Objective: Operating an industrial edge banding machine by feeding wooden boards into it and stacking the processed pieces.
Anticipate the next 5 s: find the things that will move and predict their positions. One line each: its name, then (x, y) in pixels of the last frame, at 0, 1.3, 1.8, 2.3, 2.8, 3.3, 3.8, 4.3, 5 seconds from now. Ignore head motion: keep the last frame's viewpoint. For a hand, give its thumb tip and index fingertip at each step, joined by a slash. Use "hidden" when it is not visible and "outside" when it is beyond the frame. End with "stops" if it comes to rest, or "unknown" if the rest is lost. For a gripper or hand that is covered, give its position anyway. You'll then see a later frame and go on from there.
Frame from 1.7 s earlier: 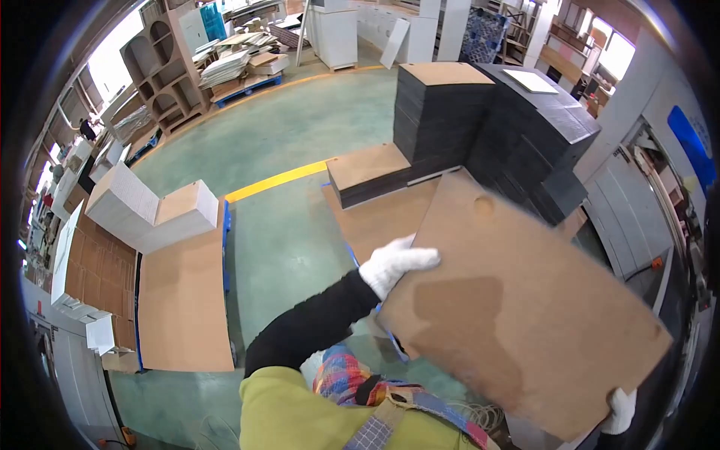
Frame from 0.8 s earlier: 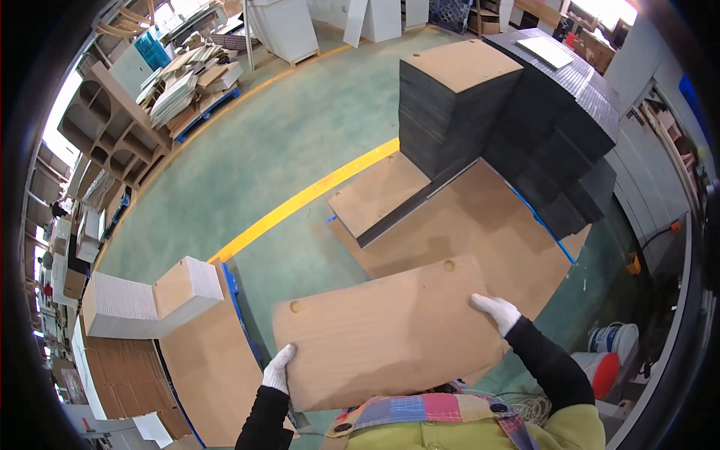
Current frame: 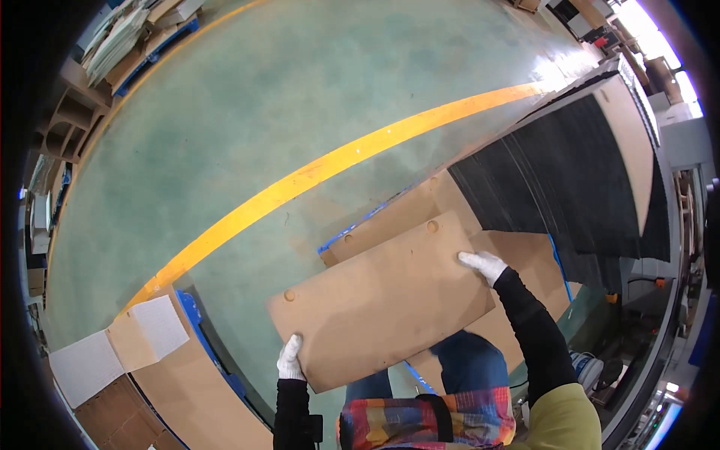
black-edged wooden board: (382, 299) (415, 197) (419, 230) (434, 207) (433, 214) (401, 206) (381, 221) (394, 233) (402, 220)
left hand: (295, 338)/(302, 326) (343, 283)/(338, 283) (339, 223)/(318, 212) (454, 163)/(449, 172) (458, 166)/(454, 172) (354, 233)/(347, 234) (361, 248)/(342, 236) (351, 232)/(348, 240) (328, 229)/(330, 233)
right hand: (461, 256)/(452, 258) (477, 245)/(467, 246) (485, 239)/(474, 240) (488, 242)/(479, 240) (486, 245)/(479, 244) (421, 294)/(411, 292) (399, 309)/(391, 302) (409, 320)/(399, 318) (417, 301)/(403, 294)

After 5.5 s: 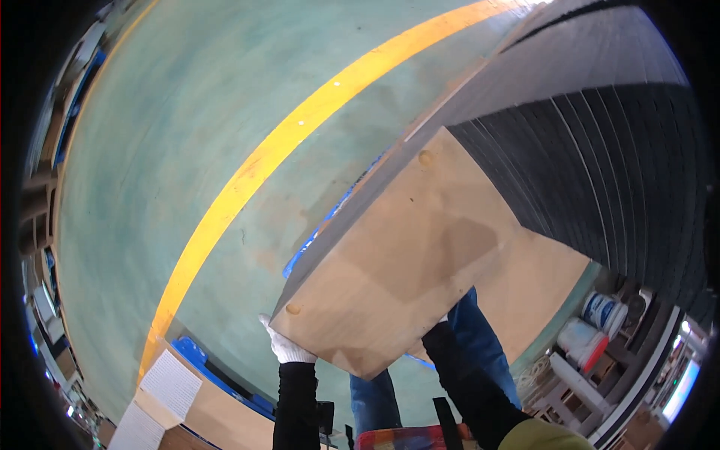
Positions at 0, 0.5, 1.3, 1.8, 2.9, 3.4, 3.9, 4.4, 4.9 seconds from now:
black-edged wooden board: (396, 259) (421, 263) (448, 309) (448, 309) (448, 309) (448, 309) (448, 309) (448, 309) hidden
blue bar clamp: hidden hidden (456, 383) (456, 383) outside outside outside outside outside
left hand: (261, 314)/(289, 297) (301, 321)/(309, 305) (272, 368)/(276, 374) (275, 389)/(267, 386) (462, 402)/(450, 396) (528, 432)/(519, 429) (516, 446)/(507, 442) (522, 432)/(516, 431) (519, 434)/(519, 430)
right hand: (445, 287)/(425, 275) (465, 270)/(447, 263) outside (451, 388)/(454, 384) outside outside outside outside outside

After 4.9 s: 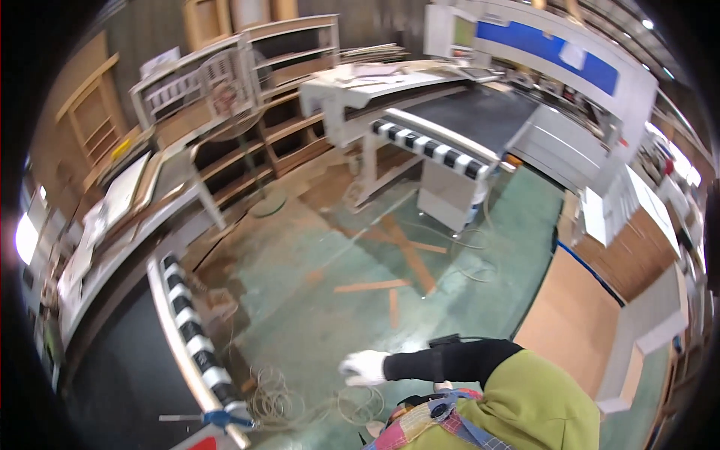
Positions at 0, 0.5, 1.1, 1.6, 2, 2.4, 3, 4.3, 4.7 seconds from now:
white-edged drilled wooden board: hidden (498, 87) (498, 87) (498, 87) (498, 87) (498, 87) (498, 87) (498, 102) hidden
left hand: (347, 434)/(349, 439) (417, 349)/(413, 352) (509, 235)/(506, 244) (546, 190)/(542, 194) (552, 142)/(549, 142) (534, 112)/(529, 111) (508, 94)/(504, 95) (501, 117)/(494, 115) (485, 123)/(480, 119)
right hand: (349, 383)/(344, 371) (542, 312)/(540, 312) (565, 225)/(563, 229) (585, 223)/(584, 230) (568, 158)/(569, 163) (548, 112)/(546, 113) (512, 92)/(513, 91) (515, 109)/(509, 110) (531, 116)/(527, 116)

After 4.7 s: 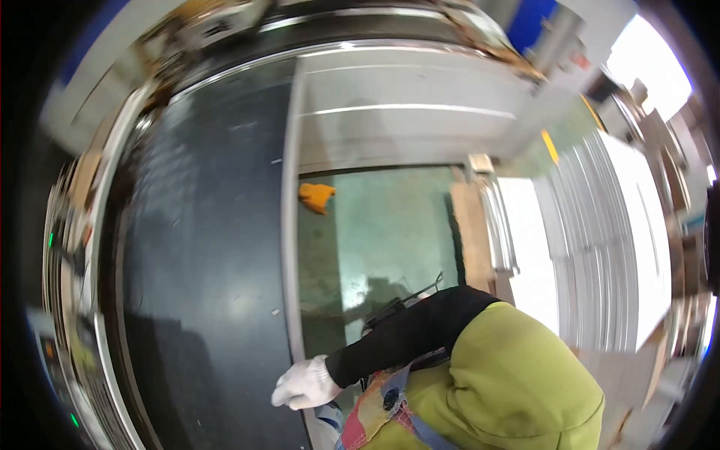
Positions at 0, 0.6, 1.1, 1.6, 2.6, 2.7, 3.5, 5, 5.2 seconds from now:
white-backed wooden board: hidden (536, 301) (541, 303) (538, 219) (181, 103) (181, 102) (176, 86) stops
left hand: outside (445, 304)/(443, 288) (463, 301)/(460, 291) (489, 298)/(472, 287) (195, 165)/(197, 178) (192, 159)/(193, 173) (175, 121)/(172, 137) (186, 123)/(177, 128) (187, 123)/(177, 128)
right hand: (299, 403)/(285, 397) (507, 312)/(522, 302) (533, 323)/(538, 311) (559, 230)/(555, 220) (213, 106)/(208, 102) (208, 104)/(204, 101) (193, 94)/(193, 96) (192, 102)/(198, 103) (192, 102)/(198, 103)

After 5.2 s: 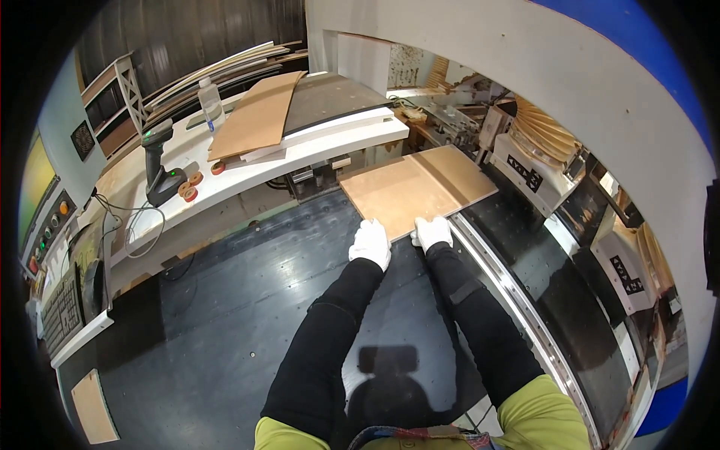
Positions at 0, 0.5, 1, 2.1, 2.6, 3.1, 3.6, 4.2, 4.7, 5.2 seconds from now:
white-backed wooden board: (419, 190) (423, 194) (409, 214) hidden hidden hidden hidden hidden hidden hidden
left hand: (386, 240)/(375, 228) (384, 239)/(373, 226) (361, 417)/(352, 385) unknown
right hand: (418, 220)/(421, 227) (401, 260)/(411, 247) (399, 405)/(403, 372) (104, 390)/(112, 378) (99, 408)/(101, 400) (100, 420)/(101, 415) unknown

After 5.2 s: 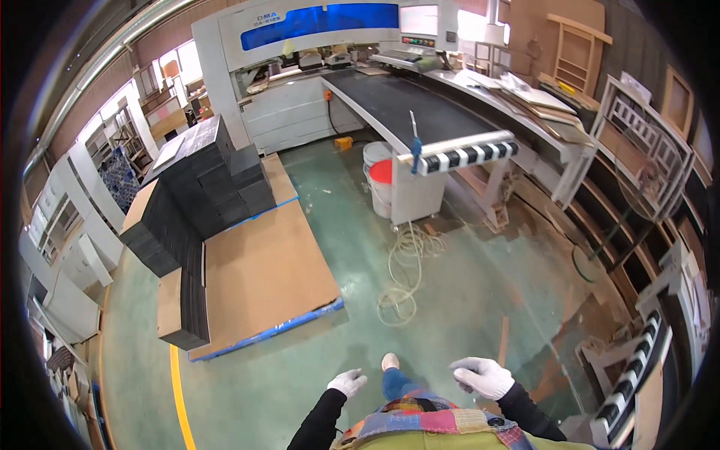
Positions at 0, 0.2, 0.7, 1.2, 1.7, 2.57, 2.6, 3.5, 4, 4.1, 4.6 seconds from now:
black-edged wooden board: (372, 71) (372, 71) (372, 71) (372, 71) (372, 71) (372, 71) (372, 71) (360, 75) (347, 89) (346, 89) (379, 94)
left hand: (363, 378)/(357, 372) (310, 370)/(309, 367) (315, 312)/(313, 315) (288, 190)/(289, 195) (284, 169)/(283, 173) (332, 75)/(332, 73) (335, 75)/(335, 72) (343, 76)/(346, 75) (329, 87)/(337, 83) (327, 87)/(336, 84) (336, 85)/(340, 82)
right hand: (457, 373)/(452, 372) (434, 280)/(432, 284) (316, 172)/(314, 176) (320, 116)/(320, 120) (310, 92)/(310, 95) (364, 77)/(368, 79) (367, 77)/(371, 80) (360, 82)/(365, 85) (335, 92)/(338, 94) (337, 91)/(341, 93) (367, 95)/(370, 97)

